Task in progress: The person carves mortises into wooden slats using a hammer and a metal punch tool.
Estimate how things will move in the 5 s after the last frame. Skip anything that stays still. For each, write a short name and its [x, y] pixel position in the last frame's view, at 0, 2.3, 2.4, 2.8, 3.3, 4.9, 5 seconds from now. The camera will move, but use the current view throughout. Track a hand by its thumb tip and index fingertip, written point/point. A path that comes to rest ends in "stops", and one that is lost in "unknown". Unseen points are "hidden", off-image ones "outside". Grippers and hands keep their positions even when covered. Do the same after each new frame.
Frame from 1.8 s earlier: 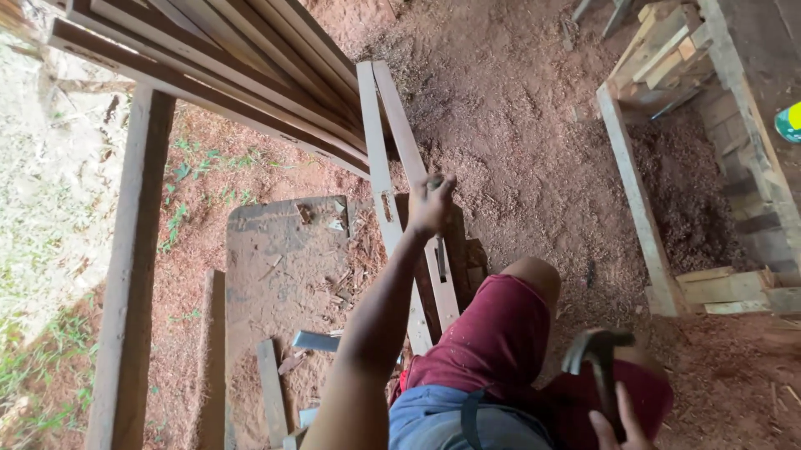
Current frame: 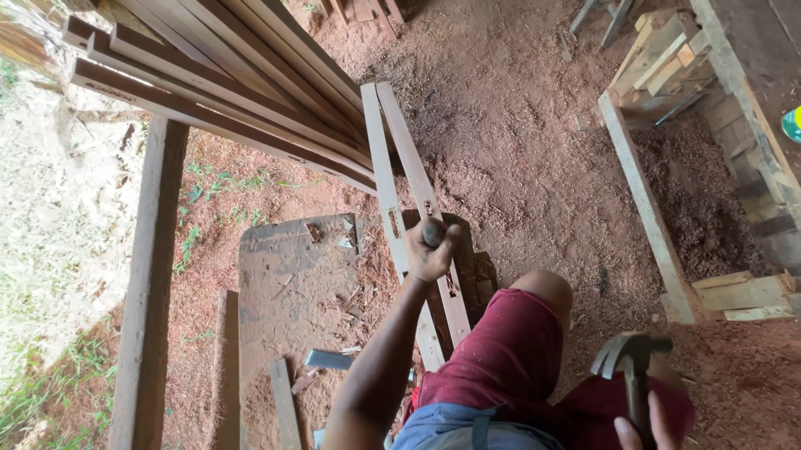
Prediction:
claw hammer: [635, 371] hidden hidden hidden [593, 336] hidden hidden
wooden-handled chisel punch: [437, 247] [413, 221] [413, 219] [428, 235] [433, 254] [438, 223] [435, 224]
left hand: [455, 225]/[442, 238] [415, 190]/[413, 190] [414, 191]/[412, 183] [441, 212]/[431, 219] [451, 235]/[440, 251] [441, 175]/[434, 181] [439, 176]/[431, 186]

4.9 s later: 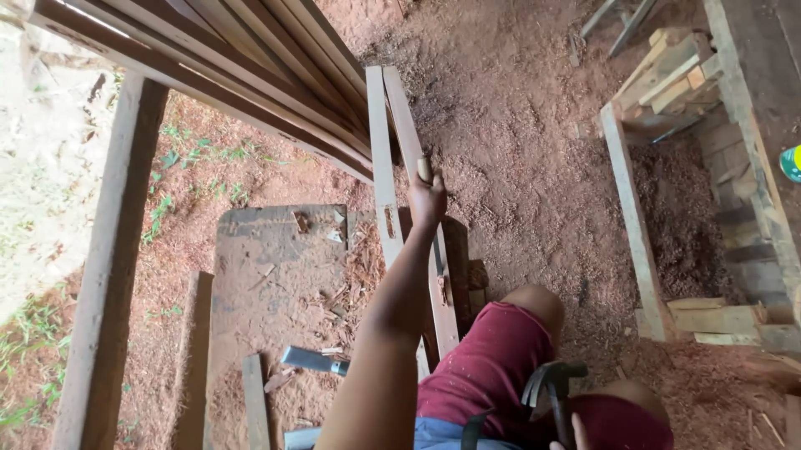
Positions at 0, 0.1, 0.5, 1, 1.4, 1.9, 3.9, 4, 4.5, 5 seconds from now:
claw hammer: hidden hidden [559, 366] [558, 377] [553, 381] [618, 297] [613, 412] [613, 409] stops
wooden-handled chisel punch: [432, 219] [428, 219] [426, 199] [421, 246] [434, 225] [457, 233] [425, 231] [425, 232] [444, 263] [447, 268]
left hand: [439, 169]/[431, 175] [436, 170]/[426, 179] [419, 162]/[423, 170] [425, 211]/[431, 198] [441, 194]/[440, 195] [478, 216]/[470, 220] [418, 225]/[438, 219] [433, 226]/[434, 203] [470, 255]/[457, 263] [473, 261]/[459, 271]

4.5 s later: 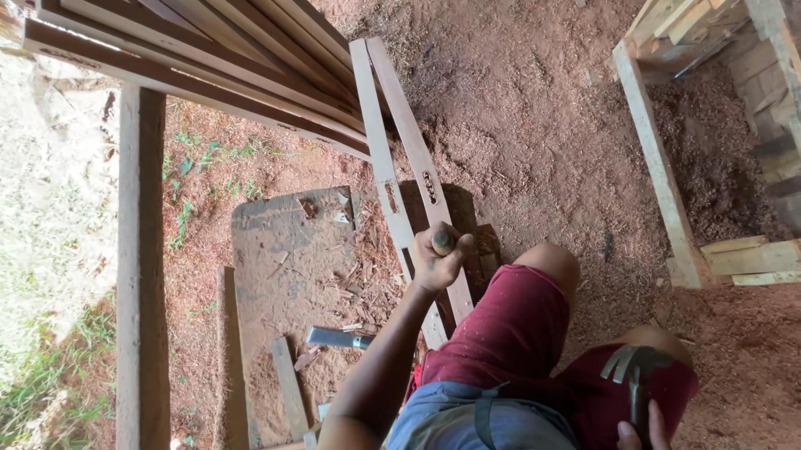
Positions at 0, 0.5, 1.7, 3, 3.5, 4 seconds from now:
claw hammer: [638, 381] [632, 379] [556, 310] [633, 359] [584, 336] [580, 338]
wooden-handled chisel punch: [443, 246] [447, 251] [482, 268] [424, 254] [471, 291] [466, 254]
left hand: [468, 236]/[456, 245] [472, 241]/[459, 253] [500, 268]/[493, 264] [445, 249]/[437, 257] [499, 287]/[480, 289] [486, 256]/[483, 251]
right hand: [630, 415]/[652, 400] [622, 431]/[635, 404] [566, 361]/[579, 325] [625, 408]/[629, 384] [545, 422]/[554, 374] [586, 392]/[599, 360]

